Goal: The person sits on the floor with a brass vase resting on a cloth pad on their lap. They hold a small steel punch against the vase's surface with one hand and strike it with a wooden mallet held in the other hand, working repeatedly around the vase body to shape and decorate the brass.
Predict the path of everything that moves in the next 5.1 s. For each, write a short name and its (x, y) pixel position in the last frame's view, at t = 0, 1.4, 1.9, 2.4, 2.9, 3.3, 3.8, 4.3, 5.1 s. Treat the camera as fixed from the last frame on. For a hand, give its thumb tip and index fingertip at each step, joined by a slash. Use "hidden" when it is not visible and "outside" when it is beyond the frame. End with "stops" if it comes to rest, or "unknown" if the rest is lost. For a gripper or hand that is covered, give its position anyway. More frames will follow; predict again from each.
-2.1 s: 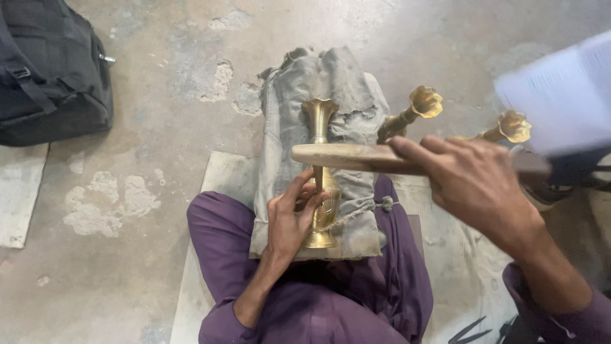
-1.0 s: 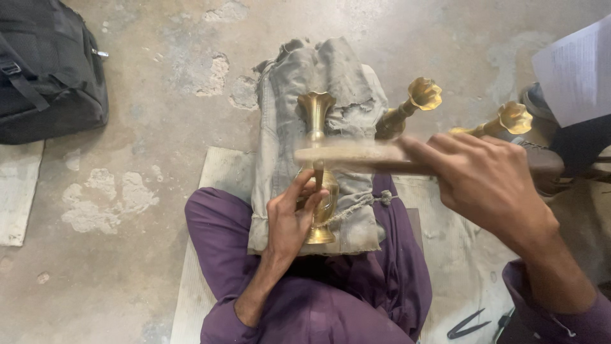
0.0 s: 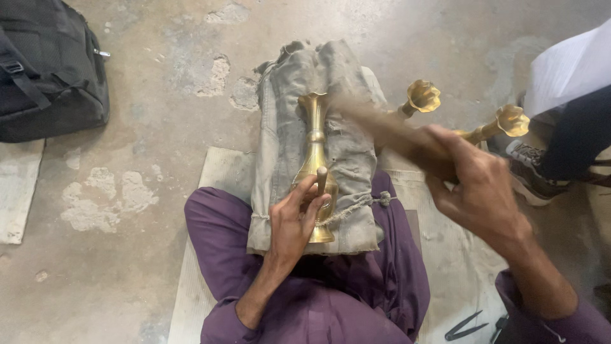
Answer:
long wooden mallet stick: (420, 148) (298, 247) (317, 227) (316, 241) (421, 216) (416, 218) (404, 227) (407, 235) (425, 259)
small steel punch: (321, 183) (264, 187) (265, 193) (267, 188) (336, 148) (354, 171) (359, 192) (360, 200) (354, 208)
left hand: (327, 198)/(319, 172) (279, 187)/(257, 179) (287, 196)/(262, 187) (286, 192)/(263, 179) (328, 170)/(337, 136) (339, 187)/(356, 171) (336, 198)/(362, 189) (335, 204)/(361, 197) (333, 209)/(358, 204)
right hand: (427, 163)/(425, 125) (333, 254)/(327, 230) (339, 247)/(342, 223) (339, 254)/(340, 231) (365, 223)/(374, 220) (379, 238)/(389, 232) (373, 249)/(387, 246) (382, 248)/(398, 241) (400, 259)/(415, 250)

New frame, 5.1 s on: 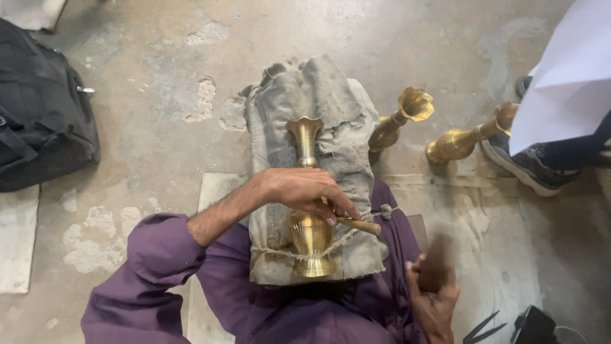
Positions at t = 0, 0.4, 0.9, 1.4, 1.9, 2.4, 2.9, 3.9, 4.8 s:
long wooden mallet stick: (435, 265) (414, 248) (419, 250) (432, 245) (436, 234) (451, 211) (448, 214) (434, 211) (437, 206)
small steel punch: (356, 224) (358, 221) (357, 219) (357, 213) (357, 205) (352, 188) (356, 197) (351, 191) (348, 185)
left hand: (335, 228)/(360, 219) (336, 224)/(358, 214) (333, 223)/(357, 214) (335, 218)/(358, 205) (334, 215)/(357, 200) (338, 206)/(357, 184) (335, 209)/(357, 190) (333, 206)/(352, 184) (330, 204)/(348, 179)
right hand: (410, 267)/(424, 256) (412, 269)/(426, 253) (412, 269)/(426, 254) (417, 262)/(430, 247) (420, 255)/(432, 234) (426, 242)/(447, 216) (426, 244)/(451, 214) (428, 235)/(444, 201) (433, 226)/(436, 188)

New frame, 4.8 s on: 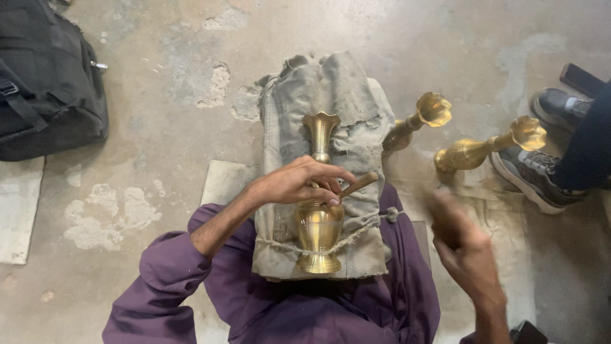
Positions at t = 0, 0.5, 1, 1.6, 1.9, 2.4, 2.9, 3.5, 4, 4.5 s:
long wooden mallet stick: (442, 214) (447, 207) (425, 201) (442, 198) (423, 205) (428, 197) (427, 188) (454, 162) (429, 167) (428, 167)
small steel punch: (356, 185) (354, 182) (349, 174) (357, 187) (358, 191) (358, 188) (357, 183) (352, 178) (343, 168) (345, 172)
left hand: (336, 202)/(356, 179) (335, 201)/(352, 179) (335, 197)/(348, 170) (338, 204)/(359, 182) (338, 206)/(360, 185) (338, 205)/(359, 183) (338, 202)/(356, 176) (337, 198)/(352, 172) (335, 191)/(345, 164) (334, 196)/(344, 166)
right hand: (435, 234)/(443, 196) (437, 231)/(442, 192) (429, 234)/(441, 203) (438, 230)/(459, 195) (438, 228)/(450, 197) (441, 224)/(449, 190) (443, 217)/(447, 180) (441, 206)/(453, 160) (443, 200)/(439, 151) (453, 192)/(447, 152)

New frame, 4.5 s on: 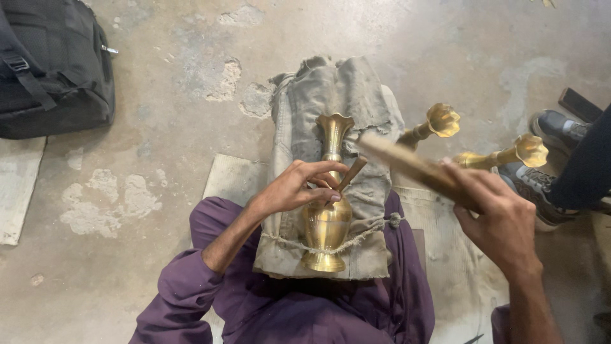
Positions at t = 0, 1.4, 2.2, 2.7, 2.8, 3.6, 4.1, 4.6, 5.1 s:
long wooden mallet stick: (432, 176) (434, 152) (424, 167) (435, 137) (432, 148) (435, 131) (426, 154) (427, 160) (426, 160)
small steel punch: (350, 175) (339, 169) (334, 171) (329, 172) (329, 172) (328, 173) (330, 176) (327, 181) (324, 181)
left hand: (338, 198)/(350, 169) (333, 195)/(334, 166) (332, 196)/(332, 167) (329, 195)/(327, 167) (329, 195)/(327, 167) (330, 196)/(327, 170) stops
right hand: (454, 203)/(451, 163) (438, 185)/(429, 146) (440, 187)/(433, 143) (448, 174)/(446, 121) (439, 185)/(426, 139) (449, 168)/(445, 113) (435, 176)/(426, 131) (435, 181)/(427, 140) (440, 185)/(434, 135)

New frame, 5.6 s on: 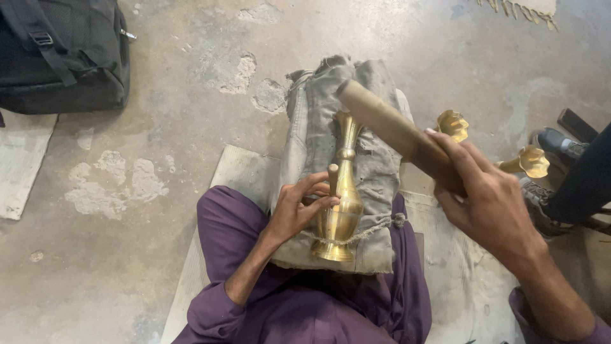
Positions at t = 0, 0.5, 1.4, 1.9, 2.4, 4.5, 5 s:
long wooden mallet stick: (425, 153) (424, 157) (425, 179) (422, 164) (429, 159) (427, 253) (334, 229)
small steel punch: (332, 182) (337, 184) (337, 185) (336, 187) (339, 193) hidden (280, 207)
left hand: (334, 202)/(332, 171) (336, 203)/(336, 176) (333, 202)/(335, 177) (334, 206)/(338, 180) (332, 209)/(340, 185) (357, 317)/(337, 316) (292, 194)/(295, 212)
right hand: (439, 181)/(427, 143) (437, 183)/(433, 142) (435, 182)/(418, 154) (435, 188)/(422, 153) (434, 190)/(432, 156) (406, 268)/(433, 253) (338, 253)/(351, 231)

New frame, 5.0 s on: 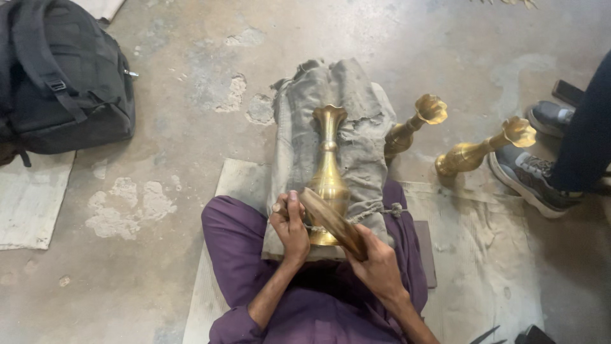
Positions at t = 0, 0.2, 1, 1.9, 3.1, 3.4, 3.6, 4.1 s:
long wooden mallet stick: (337, 226) (316, 239) (434, 227) (437, 218) (452, 210) (427, 213) (422, 215) (426, 203)
small steel punch: (281, 209) (275, 213) (302, 158) (356, 172) (365, 193) (365, 195) (365, 193) (365, 186)
left hand: (291, 196)/(297, 213) (288, 196)/(293, 206) (310, 166)/(307, 143) (343, 192)/(359, 162) (344, 203)/(370, 186) (346, 204)/(370, 187) (345, 202)/(369, 185) (345, 198)/(366, 180)
right hand: (345, 249)/(354, 225) (341, 254)/(343, 232) (379, 238)/(391, 230) (404, 244)/(414, 233) (433, 231)/(451, 205) (439, 230)/(450, 205) (440, 233)/(448, 204) (439, 227)/(447, 195)

